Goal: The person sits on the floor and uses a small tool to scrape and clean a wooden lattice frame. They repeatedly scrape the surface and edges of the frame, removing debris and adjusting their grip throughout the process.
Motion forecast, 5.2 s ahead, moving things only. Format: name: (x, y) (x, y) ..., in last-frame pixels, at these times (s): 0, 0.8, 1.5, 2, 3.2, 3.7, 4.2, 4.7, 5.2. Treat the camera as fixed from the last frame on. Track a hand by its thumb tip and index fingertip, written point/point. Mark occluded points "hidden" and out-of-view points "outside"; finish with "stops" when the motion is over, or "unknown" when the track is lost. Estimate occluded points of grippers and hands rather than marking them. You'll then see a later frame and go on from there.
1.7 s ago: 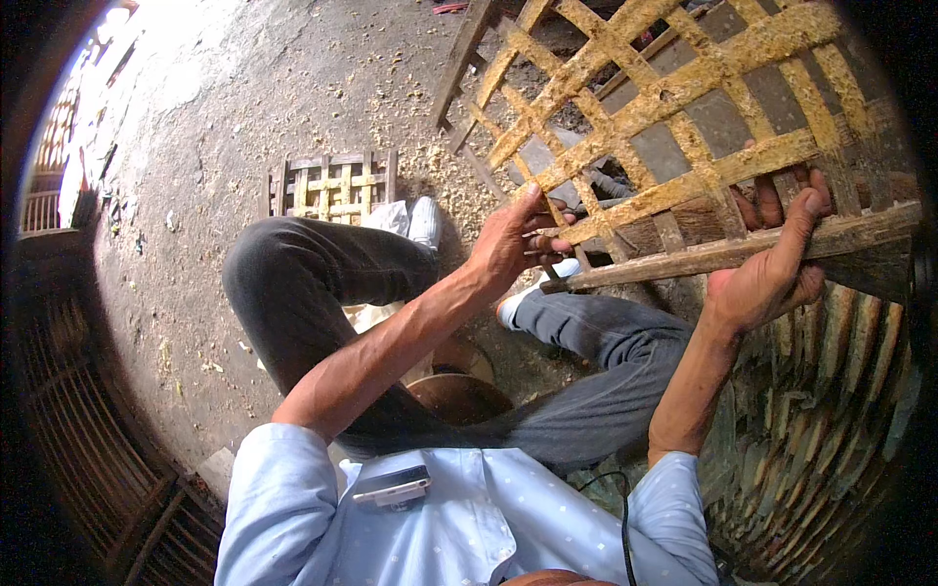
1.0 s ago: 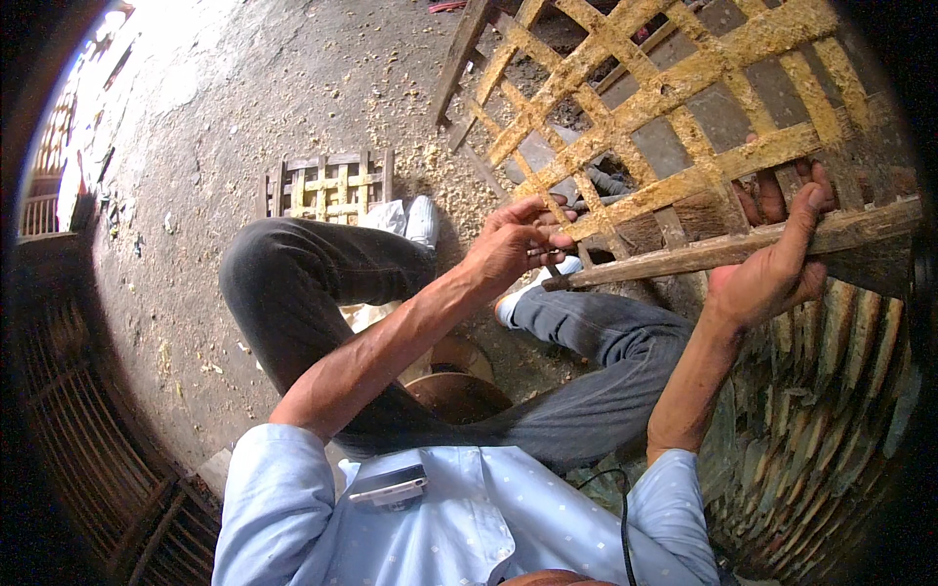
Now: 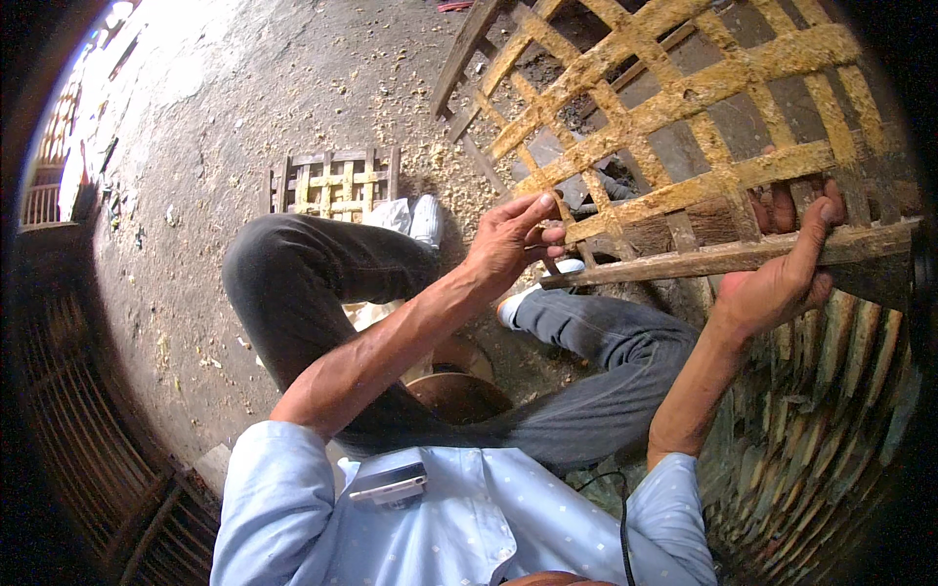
woven bamboo lattice tray with yellow crust: (663, 123) (657, 115) (661, 116) (670, 116) (592, 93) (598, 89) (578, 89) (611, 87) (602, 100)
left hand: (544, 195)/(557, 202) (544, 198)/(544, 199) (557, 208)/(547, 204) (559, 242)/(532, 223) (612, 235)/(615, 250) (621, 243)/(616, 258) (609, 234)/(601, 259) (602, 229)/(602, 244) (588, 214)/(590, 232)
right hand: (823, 199)/(818, 178) (811, 187)/(813, 171) (809, 182)/(804, 165) (806, 179)/(803, 160) (750, 197)/(748, 184) (757, 217)/(746, 188) (725, 209)/(716, 174) (719, 170)/(705, 150) (708, 177)/(677, 154)

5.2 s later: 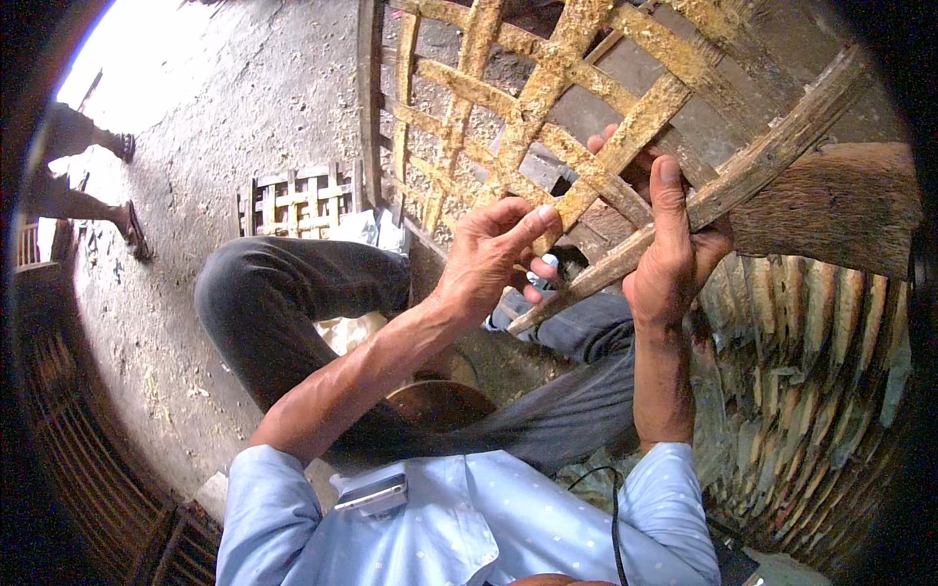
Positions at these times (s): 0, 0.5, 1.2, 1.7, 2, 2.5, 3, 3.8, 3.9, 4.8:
woven bamboo lattice tray with yellow crust: (550, 95) (552, 98) (546, 92) (550, 97) (548, 95) (542, 94) (544, 90) (471, 127) (473, 138) (555, 108)
left hand: (547, 210)/(552, 227) (544, 207)/(553, 220) (554, 219)/(554, 230) (561, 230)/(558, 233) (550, 213)/(559, 229) (527, 199)/(544, 221) (488, 184)/(497, 200) (435, 195)/(442, 143) (441, 203)/(448, 149) (495, 164)/(499, 168)
right hand: (665, 162)/(633, 141) (673, 157)/(637, 137) (669, 153)/(632, 135) (667, 157)/(631, 139) (671, 153)/(634, 138) (662, 158)/(626, 140) (577, 179)/(588, 130) (498, 84)/(518, 111) (503, 90)/(523, 113) (667, 150)/(648, 134)

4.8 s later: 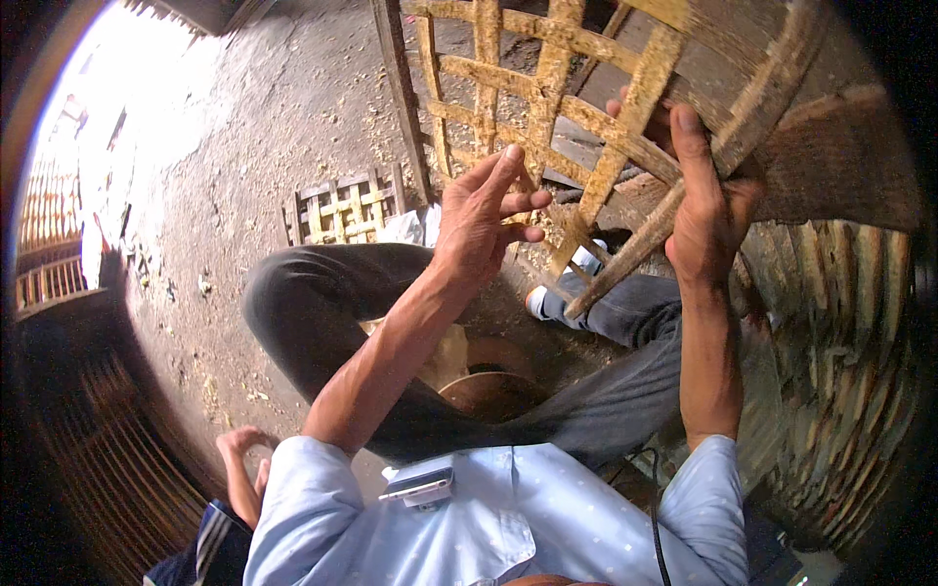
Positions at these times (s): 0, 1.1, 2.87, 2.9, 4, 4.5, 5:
woven bamboo lattice tray with yellow crust: (564, 88) (579, 88) (562, 116) (562, 116) (601, 88) (567, 81) (576, 81)
left hand: (516, 152)/(526, 155) (466, 134)/(471, 123) (429, 121)/(455, 128) (424, 122)/(452, 129) (539, 171)/(521, 153) (544, 198)/(548, 183) (544, 191)/(551, 198)
right hand: (684, 116)/(665, 102) (724, 111)/(691, 91) (735, 119)/(686, 91) (733, 120)/(687, 91) (752, 125)/(714, 102) (759, 141)/(737, 102) (747, 122)/(720, 101)

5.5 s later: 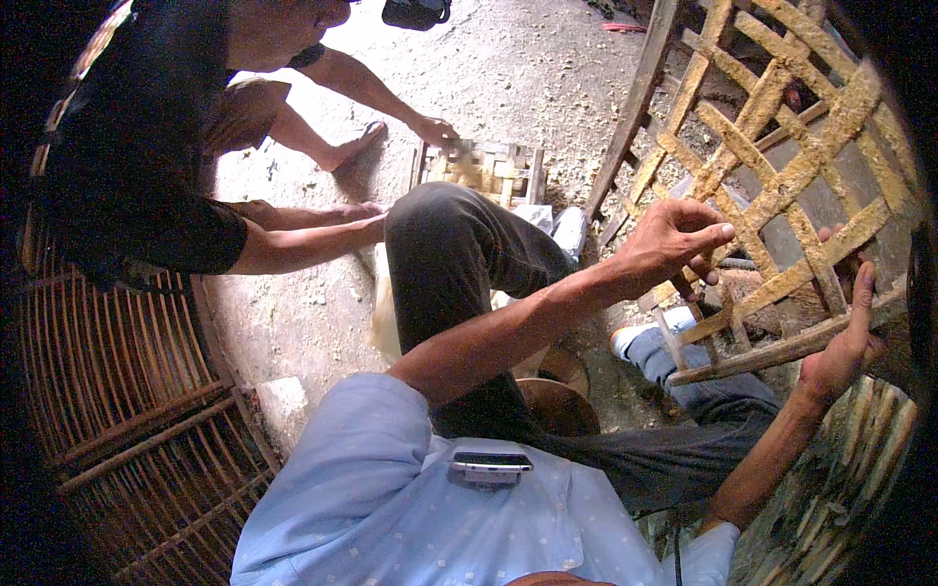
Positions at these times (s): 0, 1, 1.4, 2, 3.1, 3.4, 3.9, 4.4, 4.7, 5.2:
woven bamboo lattice tray with yellow crust: (769, 164) (744, 180) (744, 174) (769, 170) (769, 159) (765, 161) (784, 173) (778, 182) (762, 181) (776, 176)
left hand: (732, 229)/(728, 247) (729, 233)/(727, 248) (726, 228)/(722, 242) (713, 226)/(712, 240) (679, 179)/(685, 186) (684, 179)/(686, 194) (640, 157)/(646, 166) (640, 157)/(634, 148) (634, 152)/(628, 146) (655, 175)/(632, 146)
right hand: (871, 271)/(852, 242) (866, 305)/(867, 276) (864, 301)/(869, 268) (856, 262)/(847, 242) (850, 282)/(838, 259) (852, 286)/(840, 264) (848, 267)/(842, 248) (849, 269)/(835, 250) stops

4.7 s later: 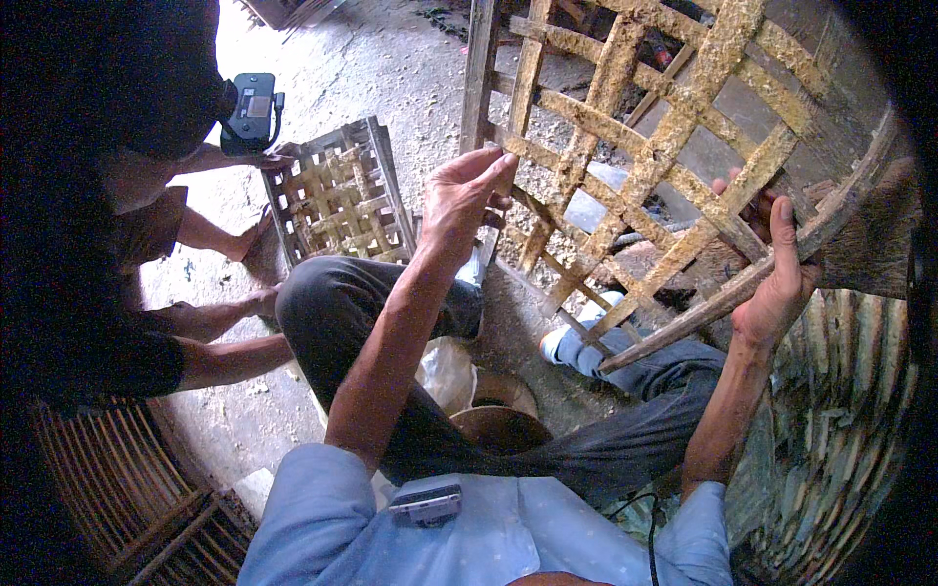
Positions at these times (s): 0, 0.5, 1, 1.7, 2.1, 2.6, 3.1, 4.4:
woven bamboo lattice tray with yellow crust: (657, 144) (671, 133) (676, 114) (650, 113) (659, 125) (658, 121) (626, 106) (635, 129)
left hand: (511, 159)/(507, 155) (538, 176)/(508, 153) (562, 160)/(543, 142) (565, 141)/(585, 158) (565, 149)/(579, 164) (596, 168)/(586, 174) (590, 160)/(609, 177) (592, 176)/(604, 194)
right hand: (782, 199)/(759, 178) (776, 200)/(753, 182) (780, 208)/(759, 191) (761, 210)/(738, 202) (768, 207)/(755, 188) (748, 211)/(754, 185) (736, 204)/(722, 200) (733, 200)/(720, 220)

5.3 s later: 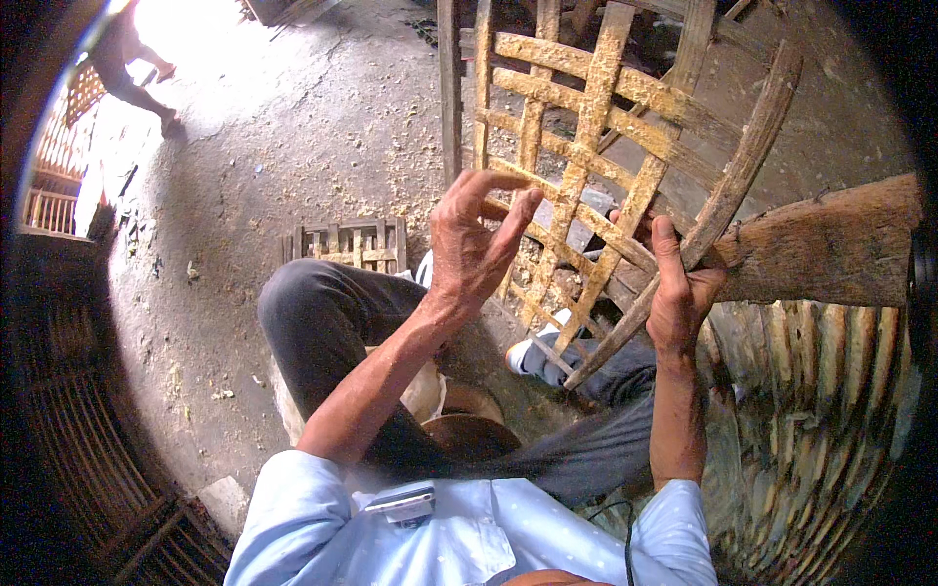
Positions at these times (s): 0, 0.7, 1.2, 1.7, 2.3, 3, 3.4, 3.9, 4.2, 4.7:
woven bamboo lattice tray with yellow crust: (586, 168) (542, 180) (546, 177) (541, 170) (545, 166) (538, 175) (538, 180) (526, 189) (527, 184) (537, 182)
left hand: (535, 196)/(528, 183) (509, 185)/(527, 201) (518, 189)/(531, 200) (509, 177)/(524, 200) (536, 181)/(543, 206) (537, 204)/(527, 194) (575, 253)/(568, 227) (574, 239)/(574, 230) (569, 237)/(571, 231) (576, 231)/(580, 230)
right hand: (661, 219)/(643, 217) (625, 232)/(600, 234) (624, 236)/(623, 261) (624, 236)/(630, 263) (631, 240)/(629, 259) (627, 235)/(614, 242) (615, 244)/(604, 256) (611, 245)/(601, 252) (613, 242)/(607, 257) (610, 240)/(609, 214)

